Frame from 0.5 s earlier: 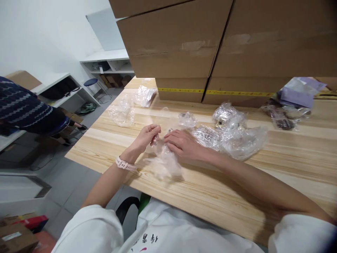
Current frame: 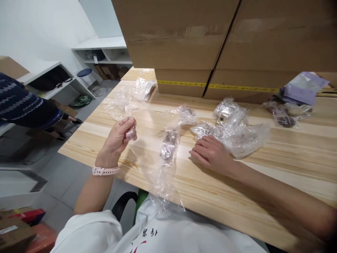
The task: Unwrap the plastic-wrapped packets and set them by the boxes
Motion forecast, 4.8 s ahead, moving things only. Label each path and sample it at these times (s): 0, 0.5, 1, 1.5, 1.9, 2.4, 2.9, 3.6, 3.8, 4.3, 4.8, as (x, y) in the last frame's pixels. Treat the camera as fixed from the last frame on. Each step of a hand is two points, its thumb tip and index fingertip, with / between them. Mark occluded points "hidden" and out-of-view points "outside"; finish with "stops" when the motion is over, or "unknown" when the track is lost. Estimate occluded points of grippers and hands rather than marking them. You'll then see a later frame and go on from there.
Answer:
clear plastic wrap sheet: (158, 158) (158, 158) (162, 157) (166, 162) (165, 164) (167, 165) (163, 163) (161, 160) (158, 155) (159, 153) (162, 150)
small brown snack packets: (169, 145) (175, 139) (182, 138) (182, 138) (181, 159) (185, 161) (184, 165) (177, 169) (188, 170) (323, 140) (319, 137)
left hand: (139, 118)/(135, 125) (127, 111)/(126, 119) (145, 139)/(146, 130) (167, 164)/(169, 152) (168, 176)/(173, 138) (169, 174)/(175, 140) (170, 174)/(176, 141) (170, 171)/(174, 140) (169, 159)/(174, 145) (160, 144)/(163, 142) (292, 147)/(314, 132)
right hand: (189, 152)/(192, 156) (171, 166)/(177, 163) (182, 167)/(180, 160) (209, 156)/(201, 151) (181, 170)/(178, 153) (190, 167)/(184, 147) (194, 163)/(190, 160) (180, 178)/(170, 174) (189, 176)/(181, 177) (309, 135)/(329, 130) (287, 135)/(323, 122)

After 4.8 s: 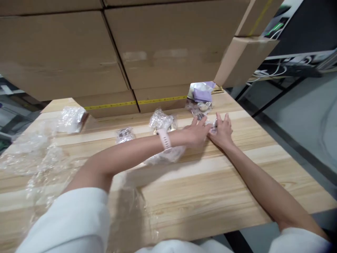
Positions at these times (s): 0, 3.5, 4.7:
clear plastic wrap sheet: (90, 197) (19, 141) (5, 146)
small brown snack packets: (213, 128) (186, 102) (186, 102)
clear plastic wrap sheet: (125, 135) (125, 135) (118, 178)
small dark snack packet: (125, 134) (125, 134) (120, 172)
left hand: (201, 142)/(209, 125) (29, 138)/(23, 140) unknown
right hand: (205, 128)/(217, 113) (182, 168)/(180, 152) (116, 189)/(106, 189)

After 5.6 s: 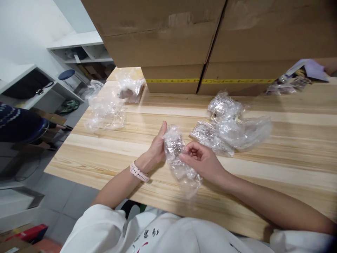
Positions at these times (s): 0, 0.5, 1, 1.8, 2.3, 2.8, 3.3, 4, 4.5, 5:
clear plastic wrap sheet: (179, 158) (185, 147) (189, 163) (179, 165) (180, 167) (179, 162) (180, 148) (183, 147) (183, 149) (173, 156)
small dark snack packet: (175, 148) (184, 141) (182, 155) (178, 158) (180, 160) (180, 156) (180, 148) (181, 147) (177, 144) (177, 146)
left hand: (166, 119)/(175, 135) (185, 144)/(178, 126) (172, 127)/(166, 129) (184, 144)/(178, 138) (185, 152)/(183, 143) (179, 149)/(180, 142) (174, 140)/(172, 133) (189, 145)/(178, 126) (187, 144)/(183, 128) (179, 133)/(176, 127)
right hand: (180, 154)/(185, 154) (182, 156)/(181, 155) (183, 153)/(183, 142) (183, 150)/(181, 148) (183, 150)/(188, 133) (182, 151)/(186, 134) (197, 137)/(198, 141) (193, 136)/(191, 132) (187, 143)/(190, 148) (198, 137)/(199, 143)

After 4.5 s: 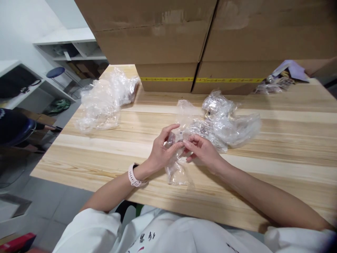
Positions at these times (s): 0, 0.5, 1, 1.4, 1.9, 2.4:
clear plastic wrap sheet: (179, 148) (169, 155) (186, 155) (202, 151) (224, 147) (200, 149)
left hand: (182, 141)/(178, 125) (174, 131)/(172, 125) (179, 142)/(183, 133) (173, 132)/(178, 130) (169, 125)/(180, 131) (169, 132)/(176, 126)
right hand: (183, 140)/(186, 145) (192, 134)/(194, 139) (201, 130)/(201, 134) (221, 117)/(221, 127) (248, 109)/(247, 120) (246, 116)/(248, 103)

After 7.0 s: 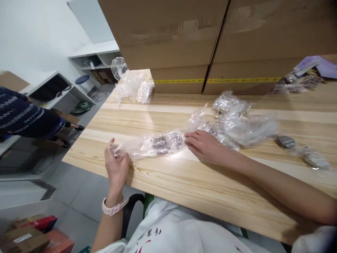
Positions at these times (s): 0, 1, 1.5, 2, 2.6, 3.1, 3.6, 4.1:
clear plastic wrap sheet: (155, 144) (167, 145) (172, 145) (167, 149) (167, 154) (171, 157) (172, 149) (170, 155)
pink and brown snack packets: (166, 143) (168, 144) (170, 136) (156, 137) (158, 139) (157, 142) (154, 143) (164, 143)
left hand: (127, 152)/(113, 139) (169, 154)/(170, 144) (166, 139)/(168, 138) (152, 134)/(151, 126) (129, 128)/(130, 124) (151, 153)/(156, 137) (155, 151)/(152, 126) (152, 148)/(153, 131)
right hand: (188, 144)/(186, 146) (185, 162)/(182, 164) (195, 157)/(187, 160) unknown

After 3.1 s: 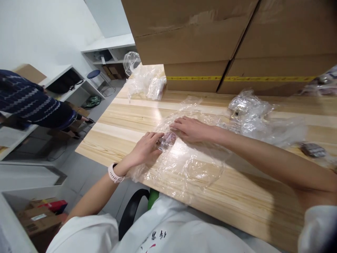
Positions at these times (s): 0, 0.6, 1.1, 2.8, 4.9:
clear plastic wrap sheet: (182, 156) (183, 148) (181, 154) (187, 158) (149, 81)
pink and brown snack packets: (167, 140) (165, 141) (175, 142) outside hidden
plastic-wrapped packet bundle: (156, 88) (156, 88) (156, 88) (156, 88) (158, 102)
left hand: (161, 150)/(166, 135) (164, 149)/(163, 123) (161, 146)/(164, 129) (161, 152)/(157, 153) (150, 97)/(147, 97)
right hand: (177, 131)/(172, 130) (166, 156)/(159, 139) (171, 151)/(171, 150) (218, 166)/(208, 143) (158, 109)/(160, 103)

